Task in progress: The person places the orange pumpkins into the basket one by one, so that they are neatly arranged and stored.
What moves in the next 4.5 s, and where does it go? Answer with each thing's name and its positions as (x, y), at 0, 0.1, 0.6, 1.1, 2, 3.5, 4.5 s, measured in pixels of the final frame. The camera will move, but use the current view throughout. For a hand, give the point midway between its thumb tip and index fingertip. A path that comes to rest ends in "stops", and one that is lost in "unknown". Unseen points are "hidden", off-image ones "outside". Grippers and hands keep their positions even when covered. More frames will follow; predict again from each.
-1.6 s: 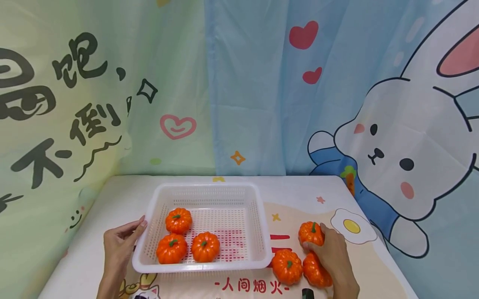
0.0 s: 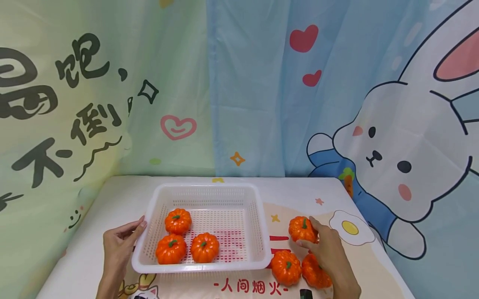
small orange pumpkin: (302, 230) (302, 230) (301, 227) (299, 225) (296, 218) (274, 210) (250, 206)
right hand: (308, 226) (307, 226) (305, 223) (303, 220) (299, 216) (279, 207) (256, 203)

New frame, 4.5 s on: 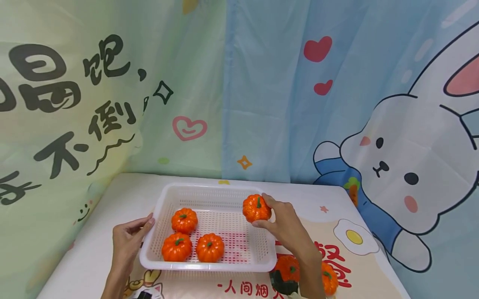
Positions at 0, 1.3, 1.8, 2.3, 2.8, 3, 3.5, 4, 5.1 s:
small orange pumpkin: (257, 208) (237, 208) (229, 209) (224, 210) (219, 210) (218, 210) (216, 212) (215, 214) (212, 220)
right hand: (263, 206) (243, 206) (235, 207) (227, 209) (224, 208) (223, 208) (223, 209) (221, 210) (218, 216)

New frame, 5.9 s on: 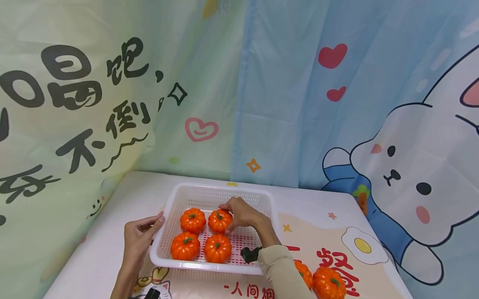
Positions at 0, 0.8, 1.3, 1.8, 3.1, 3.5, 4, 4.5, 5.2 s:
right hand: (227, 217) (231, 212) (232, 208) (244, 208) (282, 224) (289, 238) (297, 255) (296, 268) (296, 271)

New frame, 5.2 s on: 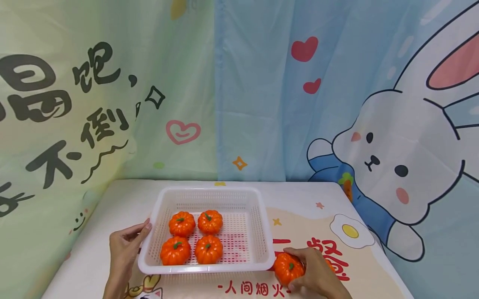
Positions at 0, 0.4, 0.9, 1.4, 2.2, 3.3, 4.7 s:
small orange pumpkin: (288, 268) (288, 268) (289, 263) (292, 258) (294, 254) (293, 249) (279, 235)
right hand: (287, 263) (287, 262) (288, 257) (291, 253) (294, 249) (293, 246) (280, 235)

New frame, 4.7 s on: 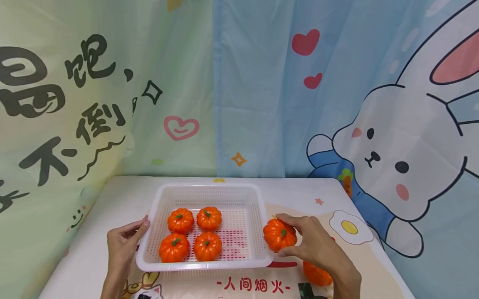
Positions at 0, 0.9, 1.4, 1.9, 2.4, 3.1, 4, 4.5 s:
small orange pumpkin: (279, 235) (265, 234) (255, 234) (248, 237) (243, 240) (239, 244) stops
right hand: (279, 232) (265, 230) (256, 231) (248, 234) (244, 239) (243, 242) stops

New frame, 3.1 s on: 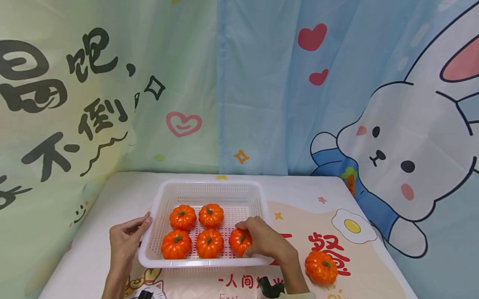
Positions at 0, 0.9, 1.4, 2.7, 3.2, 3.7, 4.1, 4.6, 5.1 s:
right hand: (245, 240) (243, 241) (244, 240) (263, 227) (279, 227) (292, 232) (303, 240) (312, 249) (317, 257)

